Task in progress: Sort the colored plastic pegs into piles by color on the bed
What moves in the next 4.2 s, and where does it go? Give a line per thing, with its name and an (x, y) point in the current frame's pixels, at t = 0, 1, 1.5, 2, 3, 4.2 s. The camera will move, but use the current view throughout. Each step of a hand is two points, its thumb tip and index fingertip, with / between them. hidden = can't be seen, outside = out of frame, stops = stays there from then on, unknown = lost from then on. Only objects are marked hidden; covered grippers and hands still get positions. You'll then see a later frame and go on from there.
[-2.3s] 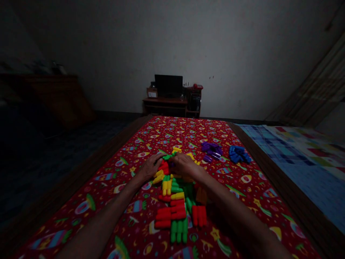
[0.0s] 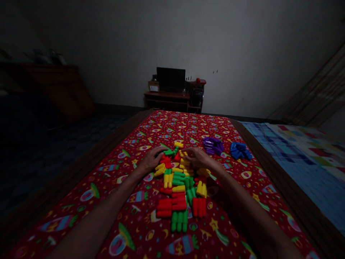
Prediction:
purple peg block: hidden hidden hidden (182, 163) (221, 152) hidden
left hand: (163, 153)/(168, 151) (173, 192)/(178, 185) (158, 167)/(158, 165) (185, 167)/(185, 159) (161, 150)/(165, 150) (155, 149)/(159, 147)
right hand: (184, 158)/(181, 152) (194, 186)/(191, 177) (185, 181)/(181, 175) (184, 162)/(180, 163) (222, 147)/(219, 147) (187, 145)/(186, 145)

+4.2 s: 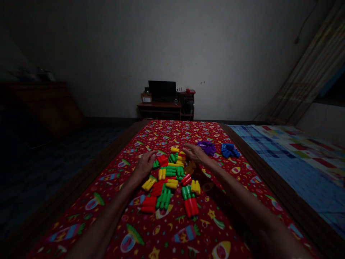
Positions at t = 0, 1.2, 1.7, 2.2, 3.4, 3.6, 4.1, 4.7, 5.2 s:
yellow peg block: hidden (208, 169) (225, 169) (242, 169) stops
yellow peg block: hidden hidden (193, 167) (216, 159) hidden hidden hidden hidden hidden
yellow peg block: hidden hidden hidden hidden (205, 171) (234, 155) (246, 165) (254, 172) hidden
yellow peg block: hidden hidden hidden hidden hidden (198, 179) (198, 179) (208, 168) (243, 163)
left hand: (154, 155)/(157, 153) (188, 175)/(191, 169) (188, 166)/(189, 166) (193, 168)/(196, 163) (199, 169)/(199, 165) (198, 175)/(199, 171) (196, 181)/(198, 173) (205, 173)/(207, 166) (171, 157)/(171, 155)
right hand: (183, 149)/(182, 149) (208, 168)/(204, 164) (233, 163)/(232, 157) (217, 161)/(213, 157) (205, 172)/(199, 166) (236, 158)/(230, 153) (248, 167)/(241, 161) (208, 168)/(201, 166) (245, 162)/(240, 159)

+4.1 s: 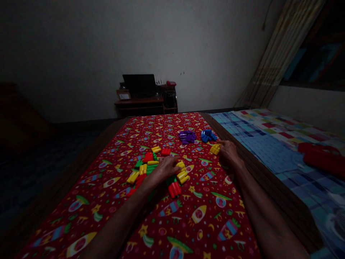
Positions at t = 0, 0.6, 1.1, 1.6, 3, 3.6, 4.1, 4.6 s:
yellow peg block: (180, 165) (185, 154) (218, 145) hidden hidden hidden hidden hidden
yellow peg block: (156, 150) (156, 150) (156, 150) (160, 151) (177, 150) (218, 146) hidden hidden
yellow peg block: hidden hidden hidden hidden hidden (164, 164) (162, 163) (179, 159)
left hand: (178, 167)/(180, 160) (183, 158)/(185, 152) (152, 150)/(154, 148) (158, 151)/(158, 149) (175, 155)/(177, 149) (166, 152)/(167, 148) (162, 167)/(167, 160) (166, 168)/(171, 159)
right hand: (222, 147)/(217, 143) (185, 154)/(180, 153) (219, 144)/(216, 142) (215, 139)/(212, 138) (202, 140)/(200, 140) (218, 150)/(216, 147) (220, 147)/(220, 146) (178, 167)/(174, 162)

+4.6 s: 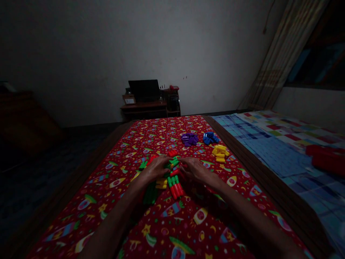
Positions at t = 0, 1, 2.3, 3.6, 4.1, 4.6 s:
yellow peg block: (161, 184) (162, 184) (210, 150) hidden hidden hidden
yellow peg block: (181, 161) (209, 153) hidden hidden hidden hidden
yellow peg block: hidden hidden (146, 171) (208, 153) hidden hidden
left hand: (168, 169)/(173, 161) (162, 181)/(161, 180) (148, 165)/(150, 163) (154, 170)/(159, 167) (155, 165)/(158, 164) (160, 169)/(163, 166)
right hand: (180, 169)/(176, 163) (209, 154)/(212, 154) (211, 149)/(211, 148) (209, 152)/(206, 150) (208, 150)/(203, 147) (191, 163)/(185, 162)

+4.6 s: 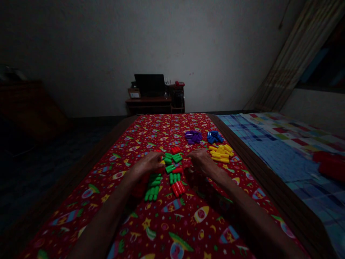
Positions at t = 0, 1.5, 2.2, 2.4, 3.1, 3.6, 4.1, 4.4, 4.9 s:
yellow peg block: (162, 163) (214, 146) hidden hidden hidden hidden hidden hidden hidden
yellow peg block: hidden hidden (180, 164) (206, 143) hidden hidden hidden hidden hidden
right hand: (194, 161)/(188, 160) (213, 141)/(208, 139) (181, 166)/(176, 160) (205, 147)/(202, 141) (188, 159)/(184, 156) (209, 143)/(210, 146) (208, 144)/(208, 148) (178, 154)/(175, 155) (161, 148)/(159, 153)

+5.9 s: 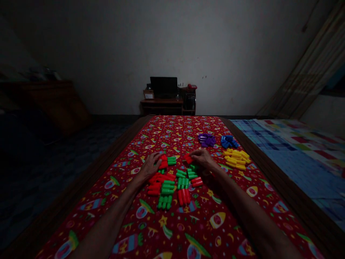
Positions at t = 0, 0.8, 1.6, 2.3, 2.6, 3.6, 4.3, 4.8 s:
red peg block: (189, 158) (207, 155) (207, 155) (207, 155) (207, 155) (207, 155) hidden hidden
red peg block: (163, 159) (180, 159) hidden hidden hidden hidden hidden hidden
red peg block: (163, 165) hidden (178, 163) (211, 152) (211, 153) (211, 153) hidden hidden
red peg block: hidden hidden hidden (153, 177) (154, 174) hidden (199, 150) (201, 152)
red peg block: hidden hidden hidden (161, 179) (161, 179) (159, 176) (163, 179) (168, 167)
left hand: (161, 160)/(163, 155) (177, 161)/(177, 154) (176, 165)/(177, 160) (152, 172)/(156, 165) (153, 168)/(154, 167) (154, 178)/(157, 173) (167, 176)/(170, 169) (166, 170)/(166, 167)
right hand: (192, 157)/(188, 158) (184, 158)/(180, 159) (186, 160)/(182, 159) (213, 154)/(212, 154) (210, 151)/(206, 147) (187, 165)/(186, 169) (196, 149)/(196, 149) (205, 147)/(203, 148)

